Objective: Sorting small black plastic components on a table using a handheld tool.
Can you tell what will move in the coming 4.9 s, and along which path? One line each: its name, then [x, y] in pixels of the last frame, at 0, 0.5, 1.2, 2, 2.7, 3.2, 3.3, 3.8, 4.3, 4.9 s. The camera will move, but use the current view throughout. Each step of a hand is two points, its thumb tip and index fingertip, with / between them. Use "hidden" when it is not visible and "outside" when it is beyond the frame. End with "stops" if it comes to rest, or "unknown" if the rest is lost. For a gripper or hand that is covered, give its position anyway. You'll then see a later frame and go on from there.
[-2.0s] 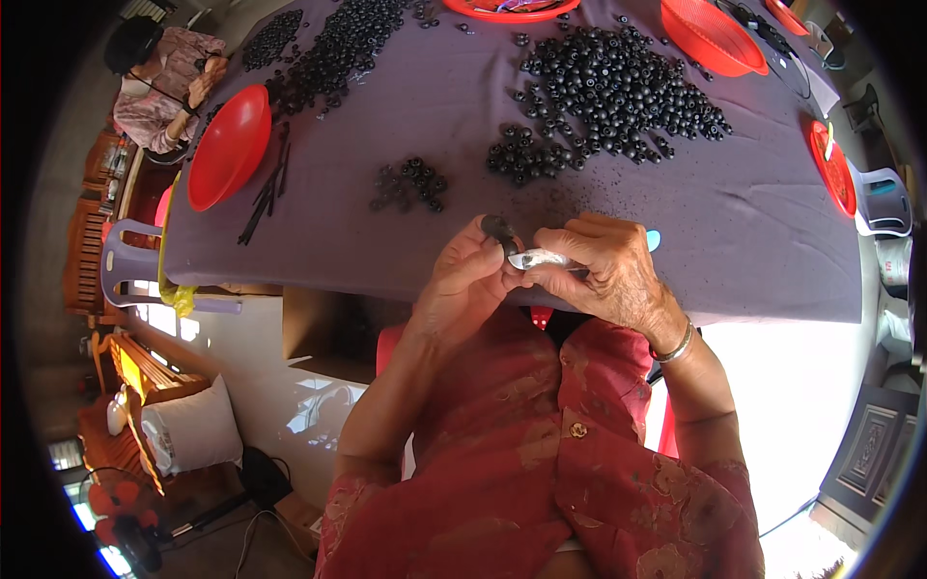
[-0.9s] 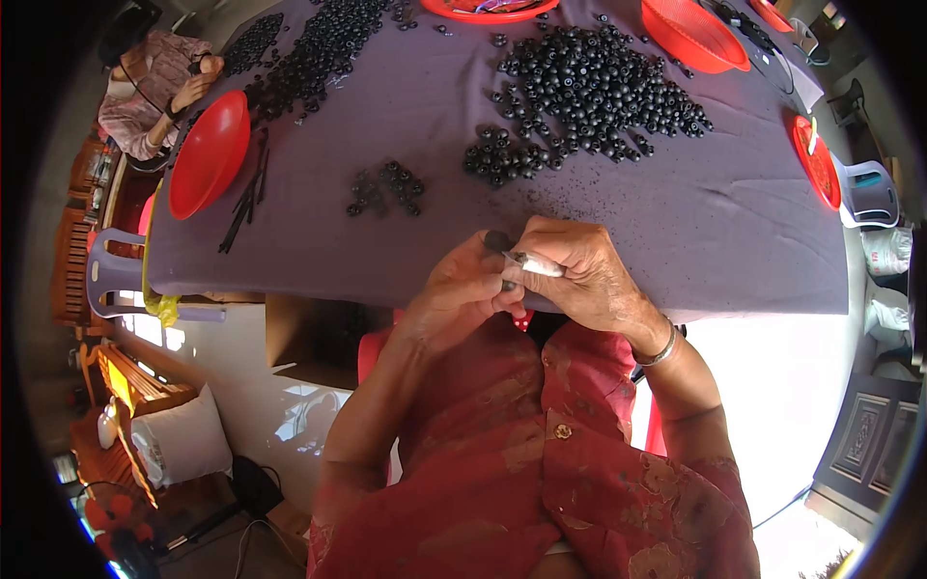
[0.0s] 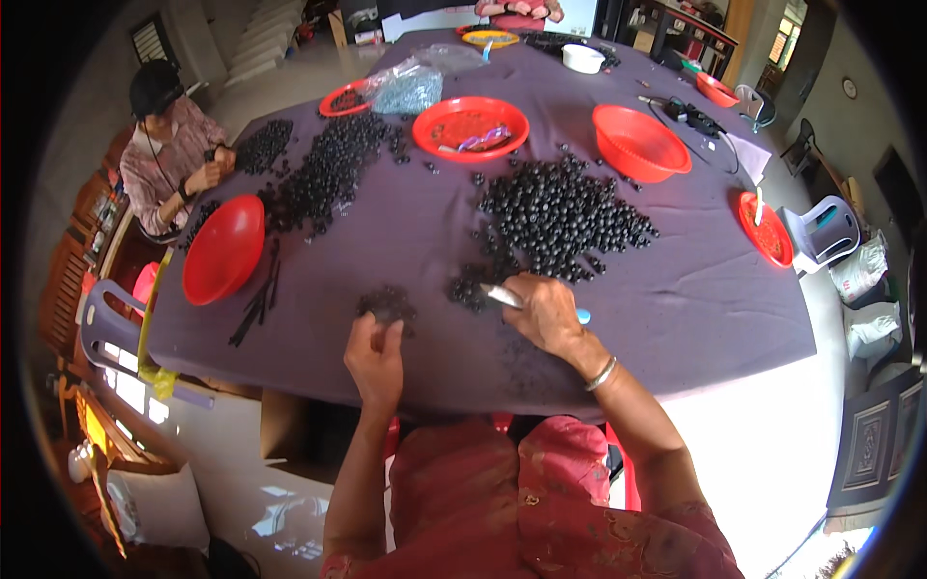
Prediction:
small knife with white wrapping and blue handle: [508, 297] [510, 360] [507, 369] [510, 351] [503, 293] [520, 323] [524, 333] [523, 365] [517, 356] [503, 369]
black plastic bead: hidden hidden hidden hidden hidden [489, 334] [491, 346] [492, 374] [474, 361] [471, 363]
left hand: [401, 325]/[392, 319] [473, 361]/[480, 357] [475, 374]/[477, 358] [478, 369]/[480, 352] [403, 323]/[391, 314] [466, 344]/[466, 336] [476, 349]/[480, 339] [478, 366]/[484, 357] [464, 361]/[466, 350] [460, 361]/[460, 348]
right hand: [511, 309]/[513, 298] [490, 374]/[485, 360] [484, 385]/[489, 370] [483, 366]/[482, 365] [502, 302]/[501, 294] [495, 344]/[487, 329] [495, 356]/[488, 340] [488, 383]/[488, 368] [497, 376]/[499, 346] [491, 387]/[492, 357]

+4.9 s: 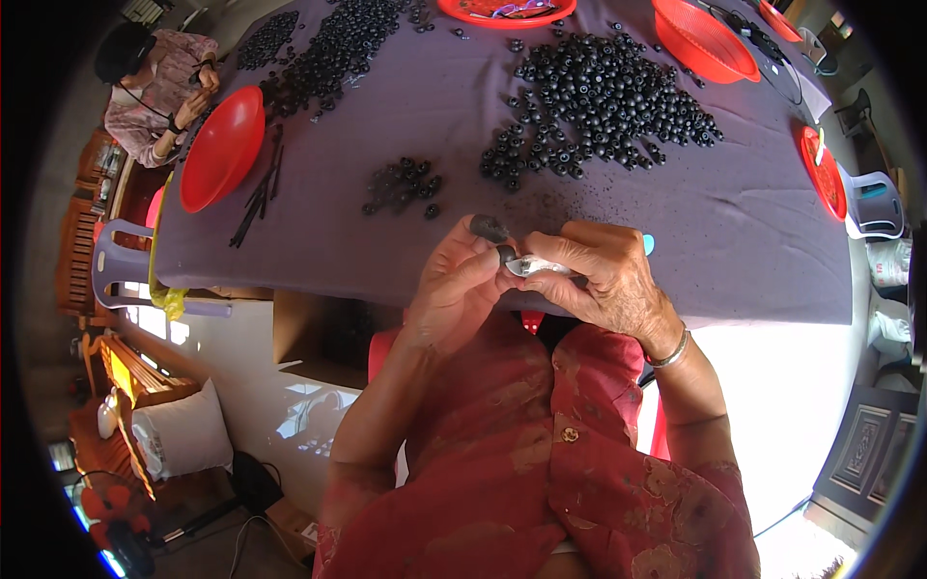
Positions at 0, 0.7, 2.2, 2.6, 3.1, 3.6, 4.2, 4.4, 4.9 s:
small knife with white wrapping and blue handle: [545, 265] [545, 266] [549, 190] [522, 199] [555, 258] [561, 255] [534, 259] stops
black plastic bead: hidden hidden hidden hidden [520, 266] [516, 266] [491, 249] stops
left hand: [492, 251]/[493, 235] [488, 254]/[491, 240] [437, 210]/[430, 200] [438, 204]/[429, 197] [512, 262]/[514, 239] [507, 260]/[508, 241] [477, 243]/[478, 232] stops
right hand: [528, 286]/[532, 249] [530, 286]/[534, 251] [539, 204]/[551, 194] [515, 207]/[523, 193] [519, 279]/[517, 258] [518, 276]/[520, 266] [520, 282]/[525, 241] stops

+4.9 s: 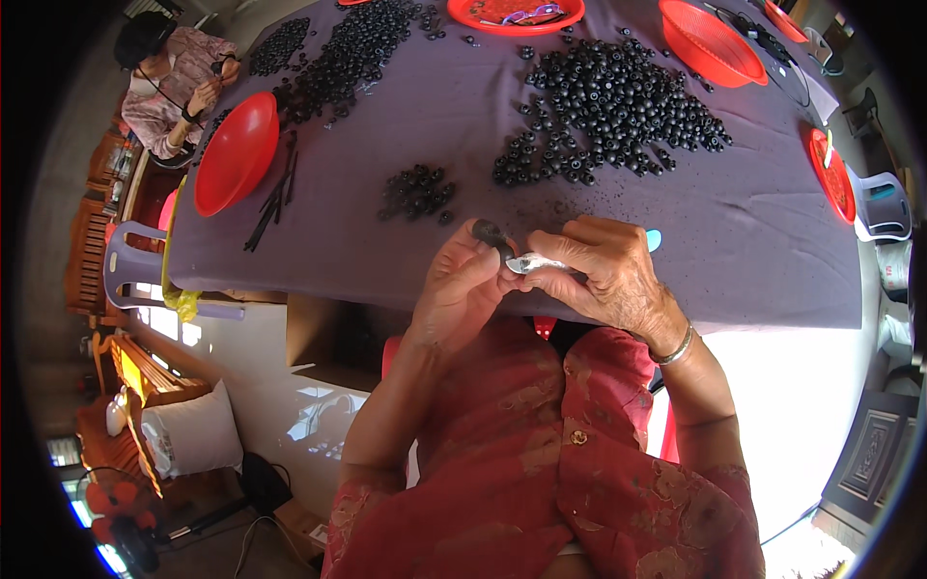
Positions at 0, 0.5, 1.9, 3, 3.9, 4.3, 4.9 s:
small knife with white wrapping and blue handle: [546, 262] [563, 222] [523, 184] [567, 244] [539, 264] [540, 262] [549, 265]
black plastic bead: [505, 253] [538, 274] hidden hidden hidden hidden hidden
black plastic bead: hidden hidden [511, 196] [524, 265] [503, 254] [502, 258] [519, 267]
left hand: [492, 248]/[496, 242] [532, 275]/[535, 262] [460, 214]/[452, 205] [514, 259]/[518, 244] [489, 251]/[493, 238] [495, 256]/[495, 250] [511, 260]/[505, 241]
right hand: [531, 284]/[538, 249] [556, 239]/[556, 211] [523, 201]/[527, 190] [526, 268]/[525, 264] [530, 284]/[529, 246] [531, 277]/[530, 244] [527, 283]/[527, 259]

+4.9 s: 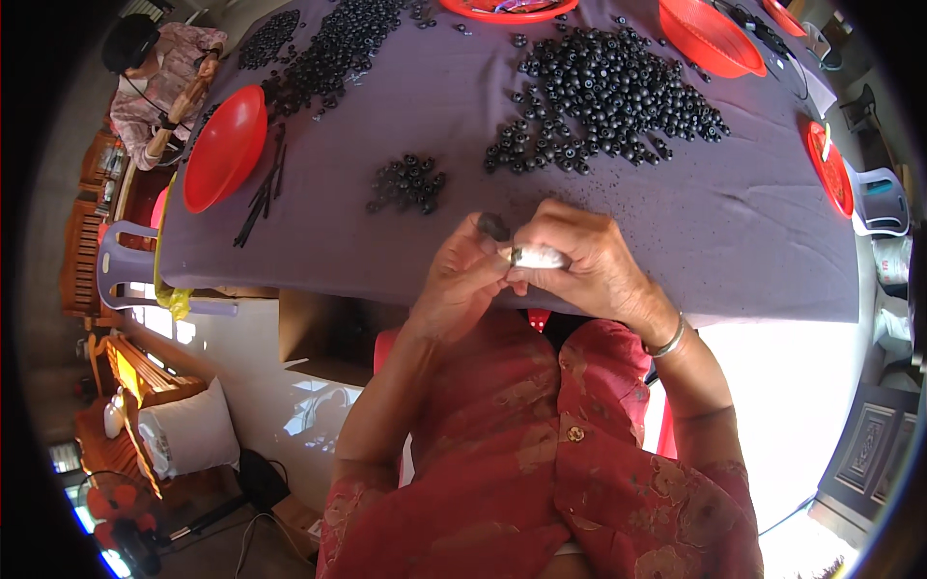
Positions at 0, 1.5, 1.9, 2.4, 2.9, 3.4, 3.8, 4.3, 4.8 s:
small knife with white wrapping and blue handle: [542, 258] [570, 249] [571, 263] [572, 255] [543, 263] [543, 260] [538, 263] [588, 239] [572, 214]
black plastic bead: hidden [525, 255] [533, 268] [527, 264] [505, 251] [505, 249] [507, 253] [528, 264] hidden
left hand: [503, 253]/[497, 233] [515, 246]/[526, 236] [518, 261]/[528, 243] [516, 260]/[523, 245] [492, 244]/[497, 234] [493, 242]/[499, 238] [497, 250]/[501, 237] [517, 260]/[525, 242] [507, 251]/[508, 237]
right hand: [519, 277]/[520, 252] [528, 261]/[530, 241] [529, 280]/[529, 254] [530, 275]/[529, 260] [530, 283]/[534, 243] [529, 280]/[534, 244] [527, 283]/[531, 247] [554, 258]/[559, 218] [551, 222]/[566, 220]

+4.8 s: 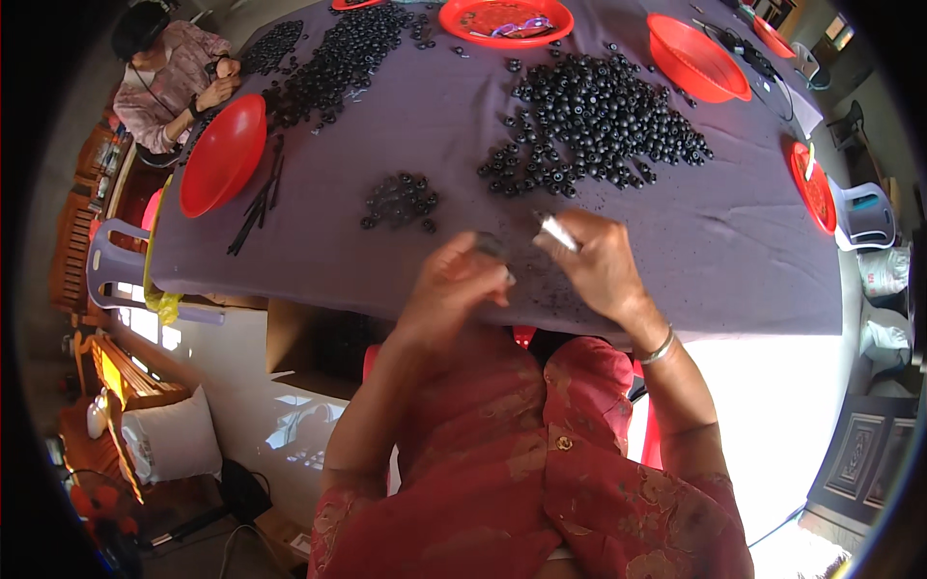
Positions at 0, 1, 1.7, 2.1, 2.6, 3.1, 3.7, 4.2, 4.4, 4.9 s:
small knife with white wrapping and blue handle: [561, 233] [540, 229] [541, 263] [546, 250] [522, 266] [520, 268] [557, 247] [559, 225] [550, 192] [518, 206]
black plastic bead: hidden [497, 248] [507, 270] [502, 271] [480, 259] [481, 259] [493, 272] hidden hidden hidden
left hand: [498, 267]/[499, 254] [484, 250]/[487, 230] [495, 264]/[500, 253] [496, 267]/[500, 257] [471, 251]/[473, 245] [466, 252]/[470, 244] [492, 273]/[484, 245] [499, 268]/[494, 257] [454, 239]/[444, 230] [462, 234]/[454, 226]
right hand: [541, 241]/[554, 238] [502, 258]/[495, 241] [506, 281]/[506, 265] [509, 269]/[504, 267] [507, 287]/[511, 247] [505, 286]/[507, 254] [523, 262]/[527, 230] [541, 232]/[552, 230] [544, 203]/[551, 193] [508, 222]/[509, 201]

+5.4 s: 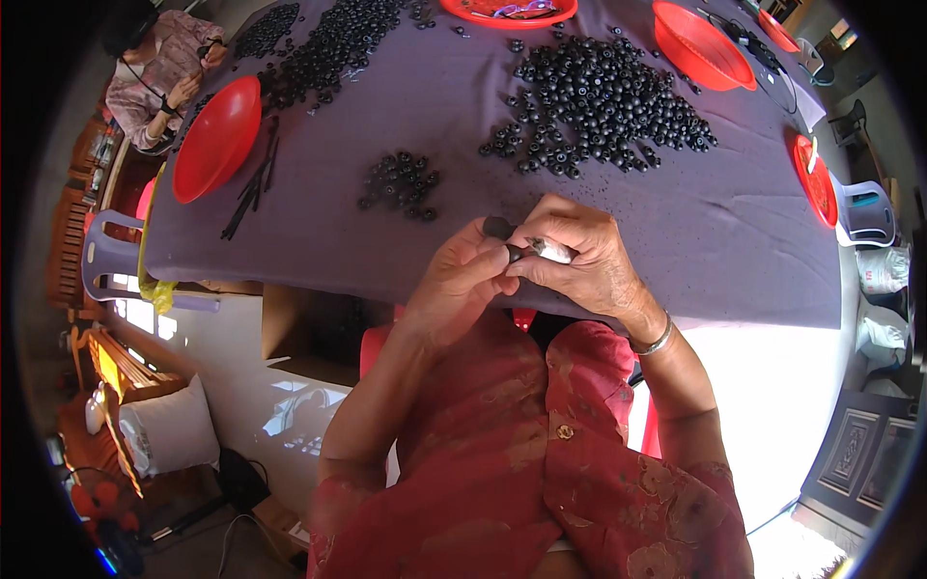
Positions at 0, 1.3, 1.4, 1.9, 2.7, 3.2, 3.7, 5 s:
small knife with white wrapping and blue handle: [555, 252] [531, 253] [530, 254] [546, 199] [560, 189] [529, 166] [568, 247] [550, 242]
black plastic bead: [513, 253] [494, 242] [493, 243] [536, 283] hidden hidden hidden hidden
black plastic bead: hidden hidden hidden hidden hidden [516, 176] [523, 259] [511, 261]
left hand: [505, 246]/[505, 232] [477, 232]/[486, 225] [477, 232]/[488, 226] [517, 268]/[518, 250] [479, 236]/[471, 224] [446, 208]/[438, 202] [511, 254]/[517, 236] [506, 259]/[511, 238]
right hand: [515, 270]/[516, 243] [516, 269]/[514, 234] [516, 269]/[513, 236] [535, 222]/[538, 195] [546, 198]/[557, 191] [522, 186]/[525, 169] [519, 277]/[522, 252] [512, 268]/[511, 268]

